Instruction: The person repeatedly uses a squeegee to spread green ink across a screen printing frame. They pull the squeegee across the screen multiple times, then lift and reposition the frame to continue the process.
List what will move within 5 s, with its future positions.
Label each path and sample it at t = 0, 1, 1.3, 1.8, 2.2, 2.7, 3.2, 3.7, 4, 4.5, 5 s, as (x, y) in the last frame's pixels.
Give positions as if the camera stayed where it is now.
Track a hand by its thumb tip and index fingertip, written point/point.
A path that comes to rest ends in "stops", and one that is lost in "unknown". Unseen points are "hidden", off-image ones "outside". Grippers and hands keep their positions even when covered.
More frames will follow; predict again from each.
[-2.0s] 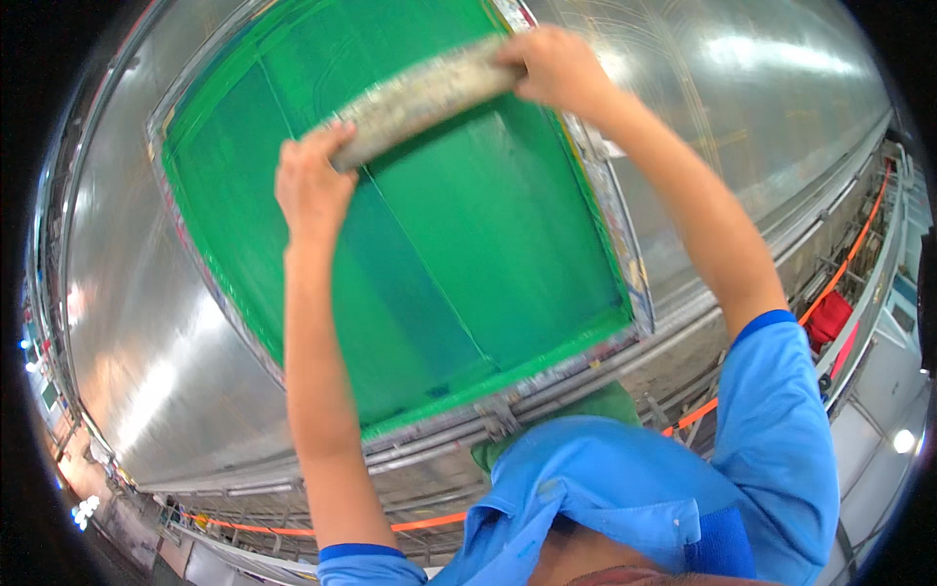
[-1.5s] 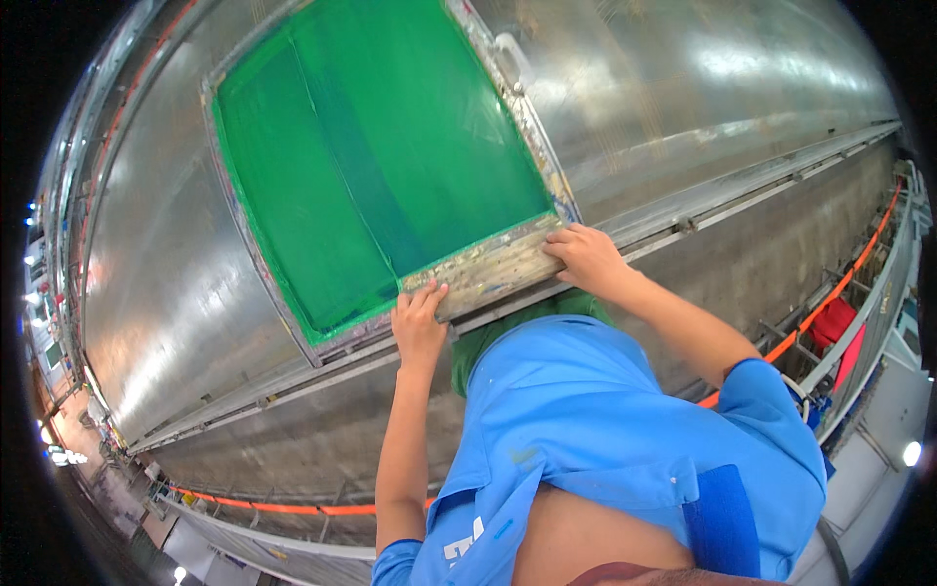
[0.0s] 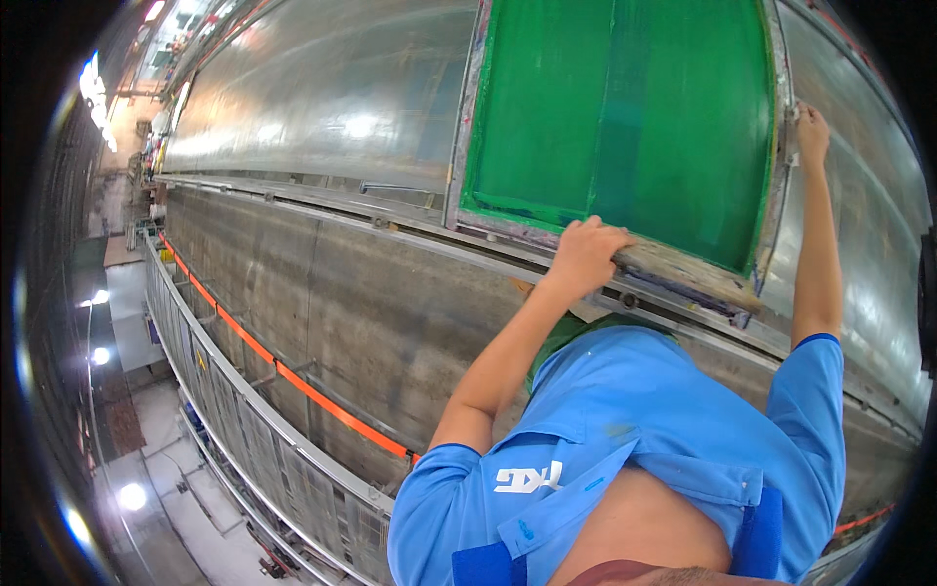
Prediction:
wooden squeegee: (666, 270) (651, 257) (656, 249) (660, 223) (661, 174) outside (664, 153) (647, 255) (630, 198) outside (575, 47)
green screen printing frame: (622, 110) (618, 129) (613, 119) (616, 101) stops
left hand: (602, 261)/(623, 241) (597, 246)/(609, 235) (604, 237)/(608, 228) (632, 228)/(599, 203) (628, 168)/(614, 151) outside (606, 151)/(630, 140) (586, 249)/(598, 233) (590, 191)/(588, 178) outside (515, 55)/(535, 44)
right hand: (796, 98)/(797, 99) (779, 123)/(775, 120) (766, 124)/(764, 122) (699, 247)/(713, 239) (704, 184)/(719, 178) (725, 23)/(720, 16) (716, 204)/(715, 179) (693, 286)/(698, 270) (685, 209)/(692, 210) outside (633, 71)/(626, 58)

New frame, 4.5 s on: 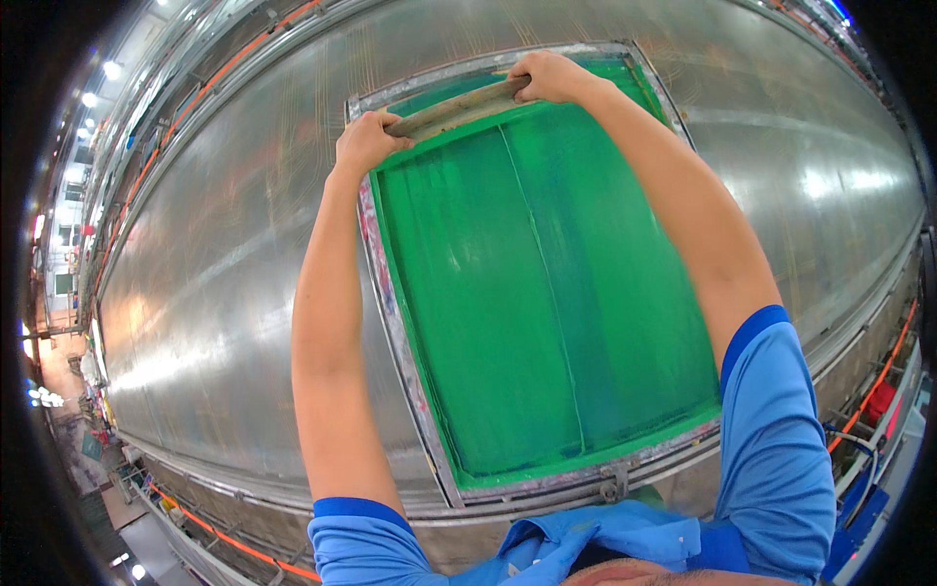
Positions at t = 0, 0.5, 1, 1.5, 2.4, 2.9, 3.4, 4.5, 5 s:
wooden squeegee: (458, 111) (494, 256) (551, 472) (552, 459) (566, 442) (519, 471) (391, 490) (347, 405) (282, 153)
green screen printing frame: (542, 256) (542, 256) (542, 256) (551, 243) (567, 200) (527, 226) (427, 291) (393, 300) (393, 300)
left hand: (409, 148)/(402, 131) (430, 297)/(445, 272) (494, 495)/(510, 476) (505, 480)/(515, 461) (519, 455)/(524, 446) (463, 492)/(472, 472) (340, 503)/(347, 488) (320, 425)/(306, 397) (250, 183)/(243, 166)
right hand: (518, 98)/(511, 80) (572, 254)/(556, 239) (618, 474)/(610, 455) (706, 188)/(704, 181) (731, 158)/(726, 149) (705, 142)/(700, 134) (603, 193)/(597, 184) (477, 248)/(477, 203) (337, 126)/(326, 112)

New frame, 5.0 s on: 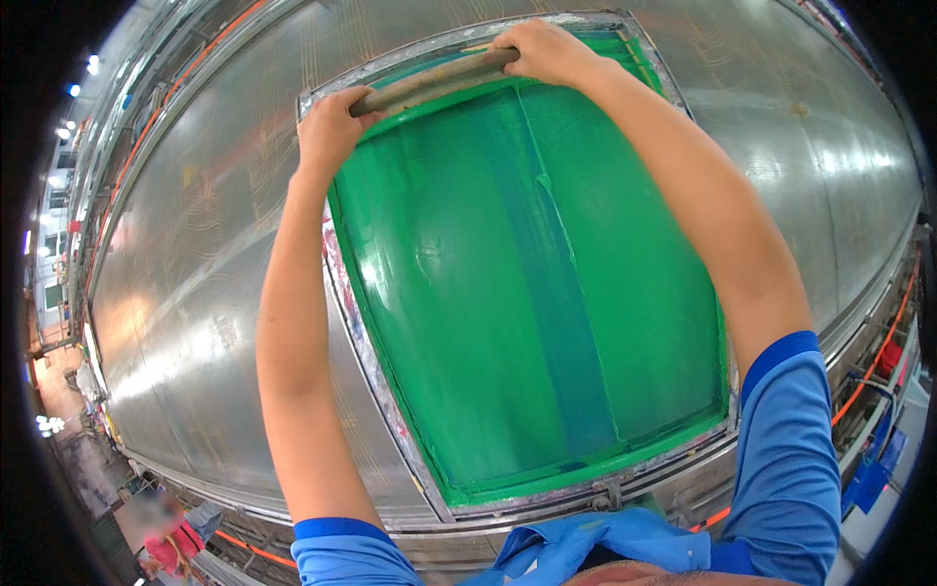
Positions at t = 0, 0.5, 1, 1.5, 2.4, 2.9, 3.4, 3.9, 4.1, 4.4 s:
wooden squeegee: (435, 84) (452, 167) (526, 462) (574, 361) (602, 156) (648, 435) (644, 425) (637, 442) (679, 438) (655, 443)
green screen printing frame: (520, 256) (520, 256) (520, 256) (520, 256) (520, 256) (520, 256) (512, 247) (486, 278) (545, 255) (512, 261)
left hand: (383, 112)/(369, 92) (392, 207)/(402, 174) (478, 488)/(491, 466) (496, 403)/(508, 372) (529, 185)/(554, 154) (596, 466)/(620, 443) (594, 467)/(607, 441) (598, 474)/(617, 450) (636, 463)/(654, 440) (606, 471)/(621, 446)
right hand: (513, 68)/(495, 51) (535, 156)/(516, 141) (597, 461)/(584, 450) (650, 335)/(641, 326) (675, 168)/(661, 145) (708, 434)/(708, 418) (678, 172)/(676, 170) (661, 172)/(655, 168) (733, 141)/(731, 135) (711, 140)/(706, 131)

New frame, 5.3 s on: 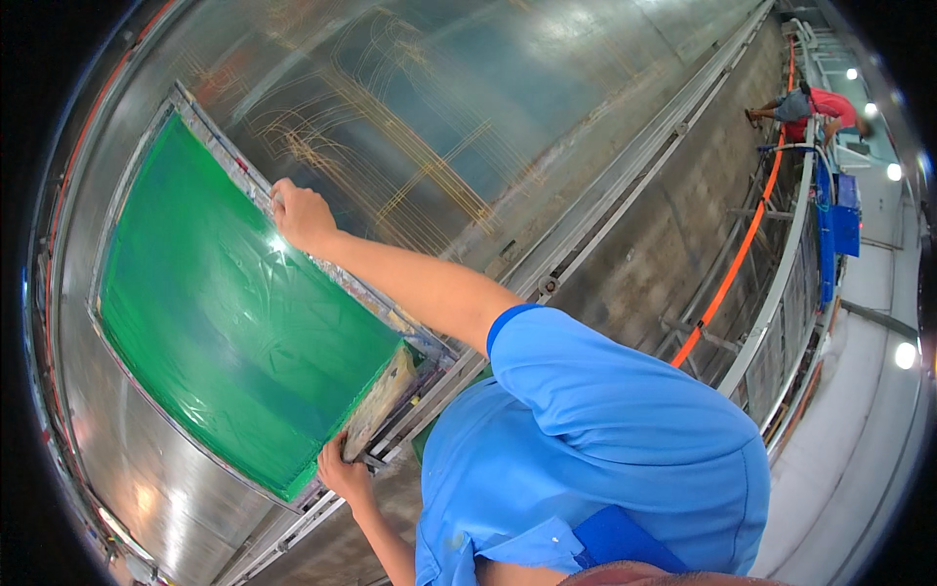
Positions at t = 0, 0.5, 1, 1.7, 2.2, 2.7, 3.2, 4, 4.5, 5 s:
wooden squeegee: (375, 407) (372, 430) (369, 451) (371, 415) (366, 392) (323, 362) (225, 385) (182, 333) (169, 188) (217, 231)
green screen printing frame: (227, 315) (228, 332) (223, 340) (232, 321) (239, 318) (244, 314) (286, 342) (259, 314) (261, 306) (261, 306)
left hand: (348, 455)/(340, 435) (354, 452)/(339, 447) (353, 470)/(338, 456) (353, 455)/(341, 440) (351, 423)/(333, 433) (309, 391)/(287, 392) (215, 396)/(204, 389) (179, 384)/(168, 377) (150, 234)/(142, 221) (202, 282)/(198, 255)
right hand: (276, 205)/(279, 196) (272, 227)/(272, 222) (268, 232)/(270, 230) (274, 211)/(278, 191) (274, 194)/(276, 187) (277, 188)/(277, 175) (300, 170)/(296, 164) (302, 181)/(301, 176) (223, 162)/(200, 149) (259, 198)/(247, 189)

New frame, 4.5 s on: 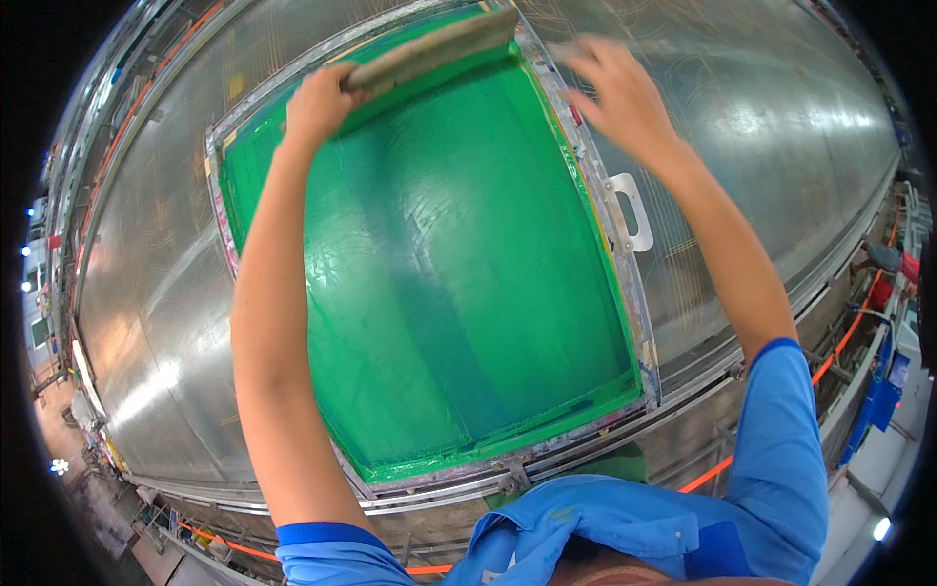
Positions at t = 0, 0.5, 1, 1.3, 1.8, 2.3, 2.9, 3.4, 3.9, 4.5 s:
wooden squeegee: (425, 59) (467, 147) (551, 421) (453, 344) (283, 104) (410, 401) (341, 260) (305, 143) (436, 441) (415, 189)
left hand: (362, 91)/(356, 71) (408, 191)/(420, 157) (515, 448)/(532, 423) (403, 375)/(409, 347) (247, 146)/(252, 123) (374, 432)/(381, 409) (297, 302)/(298, 273) (264, 190)/(270, 160) (398, 471)/(405, 447) (344, 234)/(350, 206)
right hand: (572, 87)/(562, 52) (541, 148)/(524, 127) (620, 424)/(607, 406) (528, 332)/(514, 316) (333, 74)/(331, 67) (487, 408)/(462, 385) (407, 234)/(396, 216) (359, 123)/(348, 111) (505, 447)/(484, 431) (494, 166)/(483, 143)

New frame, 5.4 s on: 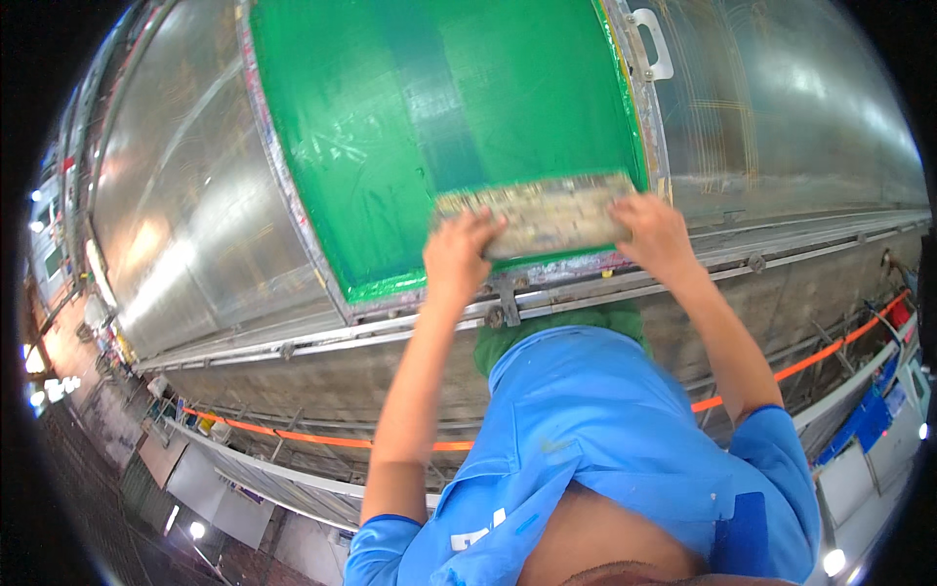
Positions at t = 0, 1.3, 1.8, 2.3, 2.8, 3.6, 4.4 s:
wooden squeegee: (539, 217) (550, 258) (548, 258) (365, 287) (372, 290) (374, 291) (358, 247)
green screen printing frame: (447, 95) (481, 78) (462, 72) (329, 146) (295, 142) (301, 143) (278, 163)
left hand: (475, 251)/(499, 222) (509, 280)/(524, 260) (498, 280)/(511, 255) (329, 311)/(333, 289) (326, 323)/(330, 300) (334, 323)/(328, 299) (336, 263)/(312, 251)
right hand: (621, 241)/(613, 211) outside outside (404, 28)/(404, 25) (395, 43)/(396, 37) (394, 47)/(403, 30) (375, 254)/(406, 214)

